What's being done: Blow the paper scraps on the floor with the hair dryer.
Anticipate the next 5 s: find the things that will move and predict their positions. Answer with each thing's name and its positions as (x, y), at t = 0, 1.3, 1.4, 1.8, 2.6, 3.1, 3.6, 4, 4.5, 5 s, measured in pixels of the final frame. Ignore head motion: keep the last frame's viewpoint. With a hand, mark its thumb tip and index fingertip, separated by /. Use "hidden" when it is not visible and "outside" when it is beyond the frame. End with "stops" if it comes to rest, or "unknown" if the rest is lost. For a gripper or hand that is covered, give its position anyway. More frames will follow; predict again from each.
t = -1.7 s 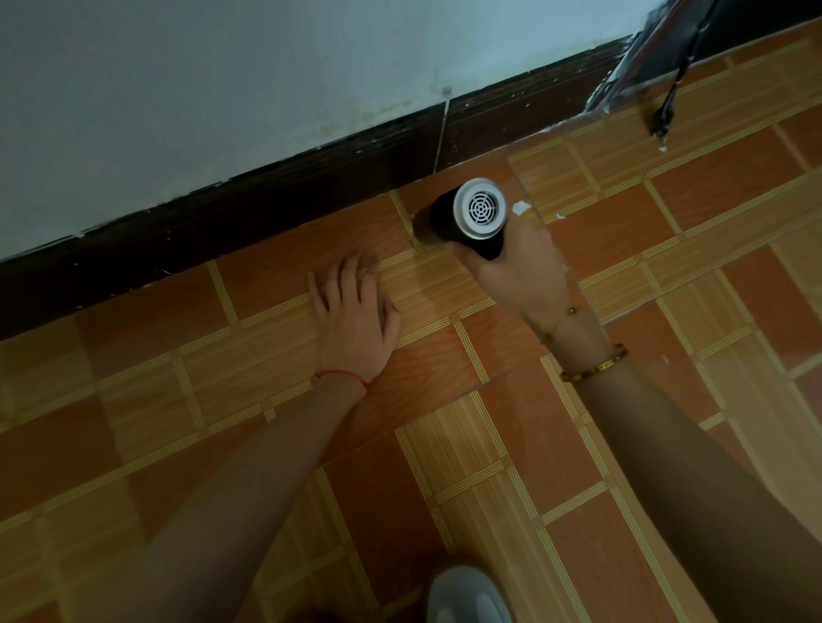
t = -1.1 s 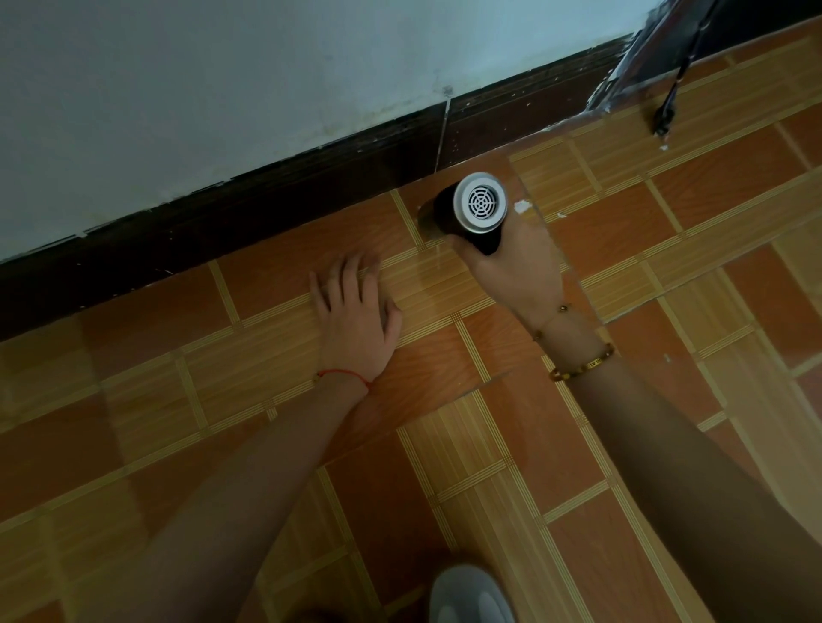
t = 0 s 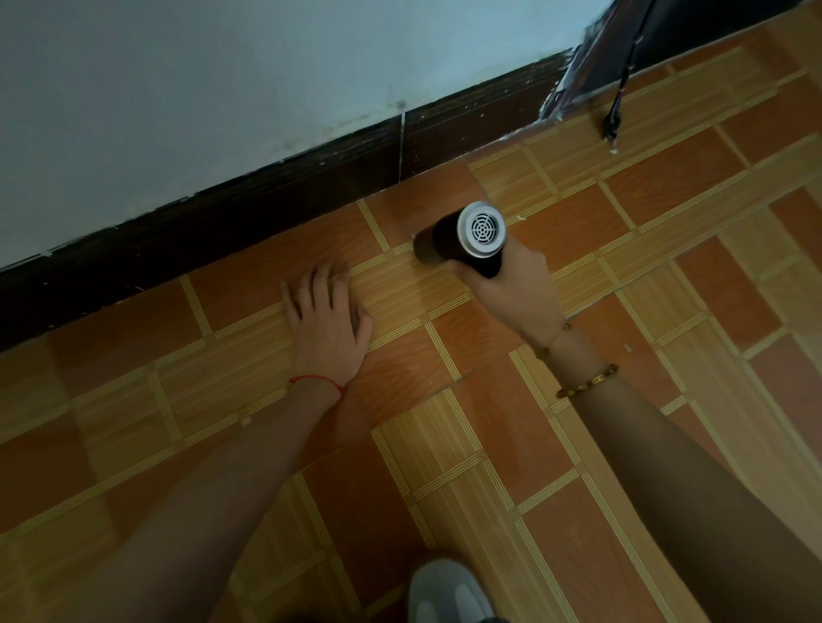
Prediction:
black handheld hair dryer: (465, 238) (573, 202) (577, 208) (558, 210) (511, 200) (485, 191) (479, 192) (488, 191) (499, 203) (505, 212)
white paper scrap: (543, 185) (543, 185) (543, 185) (543, 185) (477, 188) (471, 178) (462, 164) stops
left hand: (357, 307)/(341, 275) (390, 297)/(381, 262) stops
right hand: (449, 260)/(476, 231) (550, 214)/(591, 198) (554, 220)/(597, 203) (533, 223)/(569, 210) (489, 221)/(518, 202) (463, 211)/(494, 196) (458, 209)/(496, 185) (468, 209)/(506, 186) (477, 219)/(515, 192) (483, 227)/(522, 198)

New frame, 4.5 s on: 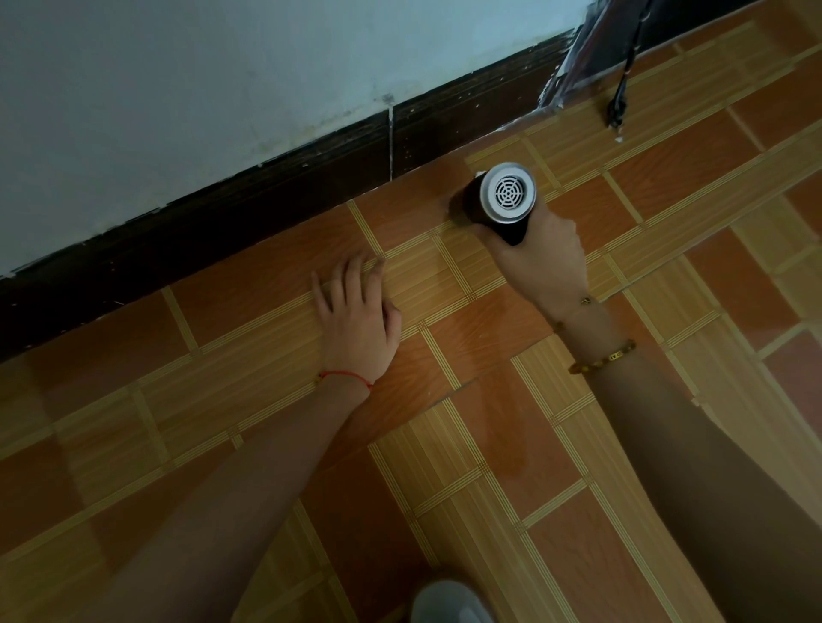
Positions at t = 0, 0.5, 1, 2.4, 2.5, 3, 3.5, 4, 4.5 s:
black handheld hair dryer: (497, 202) (504, 212) (547, 212) (528, 216) (517, 226) (517, 222) (505, 202) (486, 170) (521, 223)
right hand: (474, 220)/(515, 189) (480, 229)/(523, 195) (522, 227)/(565, 203) (503, 234)/(534, 219) (496, 246)/(523, 236) (497, 241)/(532, 216) (482, 216)/(521, 194) (464, 186)/(498, 171) (498, 239)/(536, 211)

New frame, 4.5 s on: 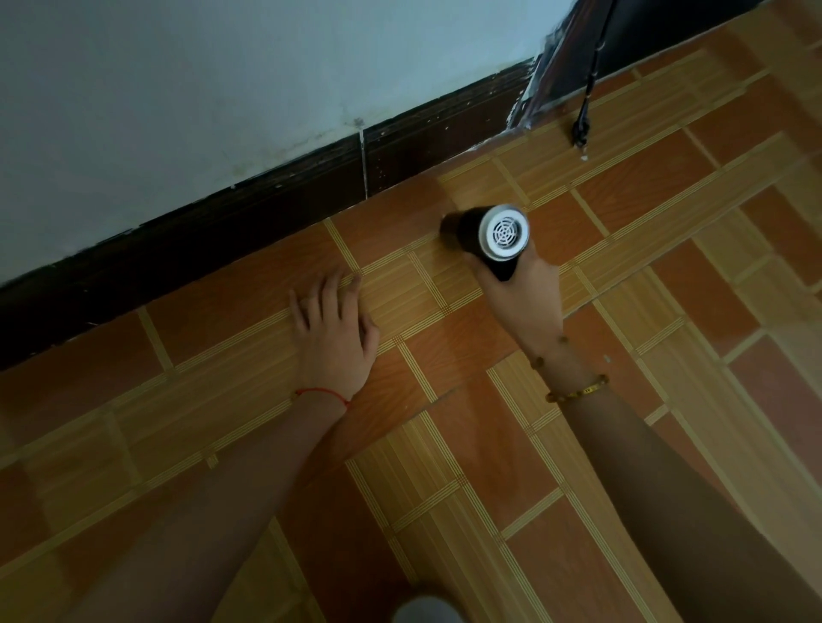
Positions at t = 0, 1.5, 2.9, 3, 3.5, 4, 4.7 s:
black handheld hair dryer: (489, 238) (319, 338) (302, 385) (273, 402) (156, 415) (34, 411) outside
left hand: (363, 317)/(350, 283) (188, 434)/(169, 400) (149, 480)/(129, 440) (134, 488)/(112, 453) (84, 529)/(51, 500) (81, 529)/(51, 494) (83, 528)/(54, 493)
right hand: (468, 254)/(504, 226) (307, 368)/(326, 304) (286, 417)/(309, 349) (260, 435)/(279, 365) (145, 450)/(166, 380) (27, 447)/(42, 373) outside

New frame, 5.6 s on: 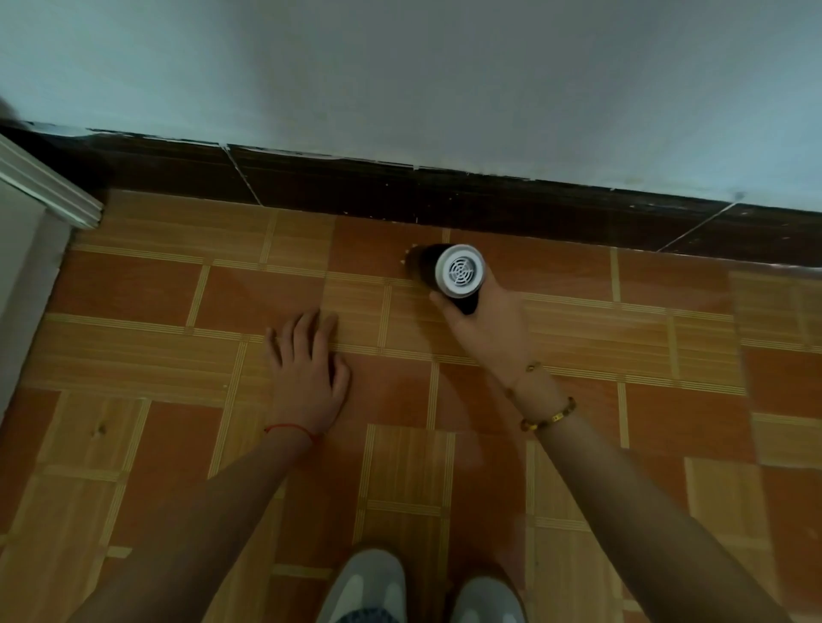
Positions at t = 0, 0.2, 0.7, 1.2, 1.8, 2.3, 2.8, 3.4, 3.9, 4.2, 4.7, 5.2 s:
black handheld hair dryer: (448, 272) (407, 309) (399, 279) (293, 221) (194, 232) (300, 266) (368, 306) (242, 268) (160, 242) (102, 248) (188, 229) (314, 354)
left hand: (337, 355)/(329, 320) (337, 354)/(328, 322) (283, 370)/(268, 336) (272, 365)/(251, 333) (274, 365)/(251, 334) (277, 366)/(251, 335) (261, 389)/(244, 356) (183, 414)/(157, 389) (182, 414)/(156, 388) (183, 414)/(156, 387) (184, 413)/(159, 389) (187, 416)/(167, 389)
right hand: (433, 292)/(463, 253) (400, 332)/(420, 289) (385, 304)/(409, 264) (275, 244)/(303, 206) (187, 260)/(203, 218) (292, 292)/(309, 244) (356, 332)/(377, 290) (230, 299)/(248, 257) (147, 273)/(167, 229) (96, 282)/(110, 241) (172, 260)/(196, 214) (305, 383)/(323, 346)

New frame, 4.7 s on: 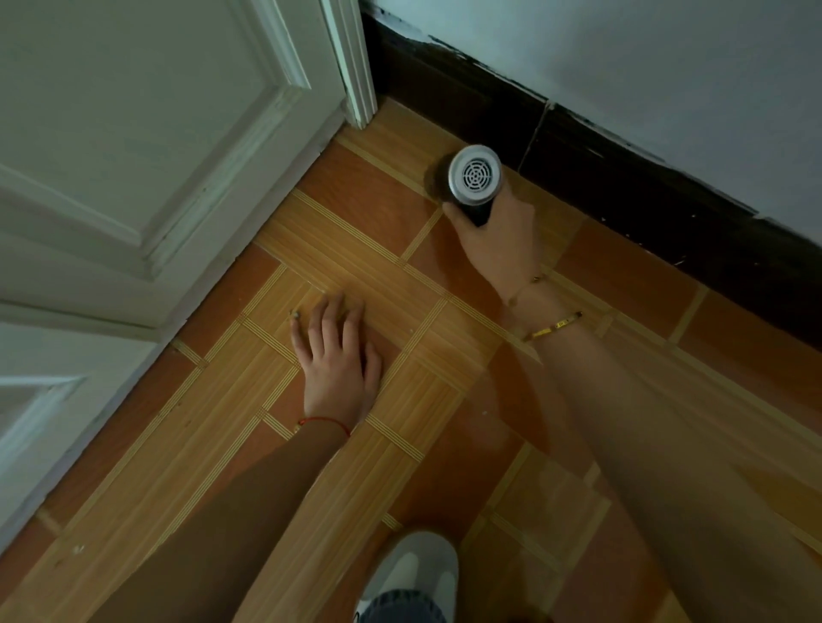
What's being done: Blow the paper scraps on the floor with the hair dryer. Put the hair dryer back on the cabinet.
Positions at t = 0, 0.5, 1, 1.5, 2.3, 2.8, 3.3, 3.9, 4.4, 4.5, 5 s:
black handheld hair dryer: (469, 180) (529, 360) (650, 415) (680, 439) (721, 400) hidden hidden hidden hidden hidden hidden
white paper scrap: hidden (473, 332) (563, 361) (602, 368) (624, 305) hidden hidden hidden hidden hidden hidden
left hand: (368, 340)/(355, 306) (371, 345)/(362, 310) (548, 350)/(538, 325) (577, 355)/(592, 365) (624, 316)/(610, 323) unknown
right hand: (443, 204)/(479, 167) (514, 386)/(534, 355) (641, 414)/(618, 425) (687, 450)/(663, 473) (738, 403)/(697, 433) unknown

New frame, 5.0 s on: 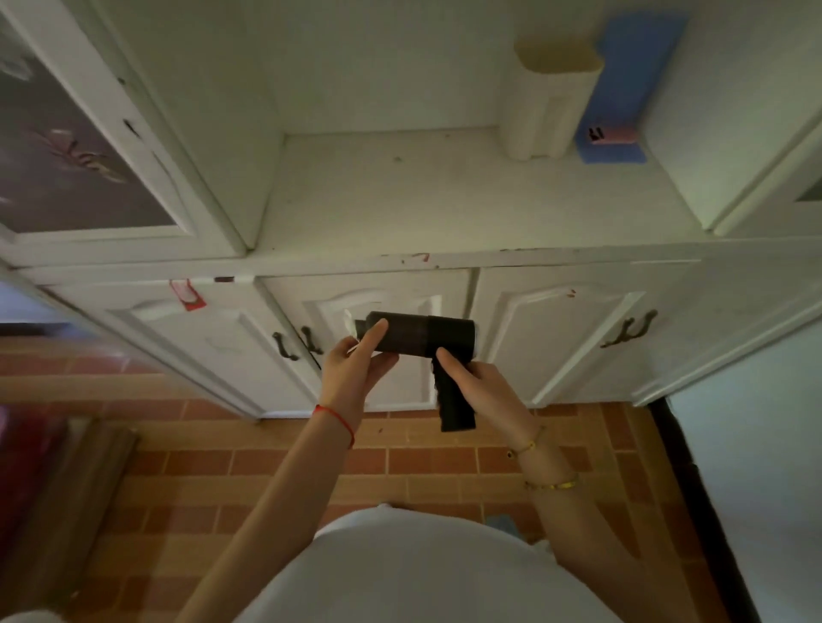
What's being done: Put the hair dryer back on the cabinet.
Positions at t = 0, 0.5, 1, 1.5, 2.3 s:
black handheld hair dryer: (434, 346) (344, 272) (342, 157) (339, 131) (324, 131)
white paper scrap: (349, 324) (260, 258) (274, 144) (280, 119) hidden
left hand: (386, 327)/(385, 336) (292, 256)/(295, 272) (305, 146)/(307, 154) (310, 140)/(311, 139) (304, 149)/(302, 150)
right hand: (436, 352)/(435, 386) (350, 280)/(357, 308) (347, 158)/(355, 190) (342, 131)/(359, 152) (330, 133)/(352, 154)

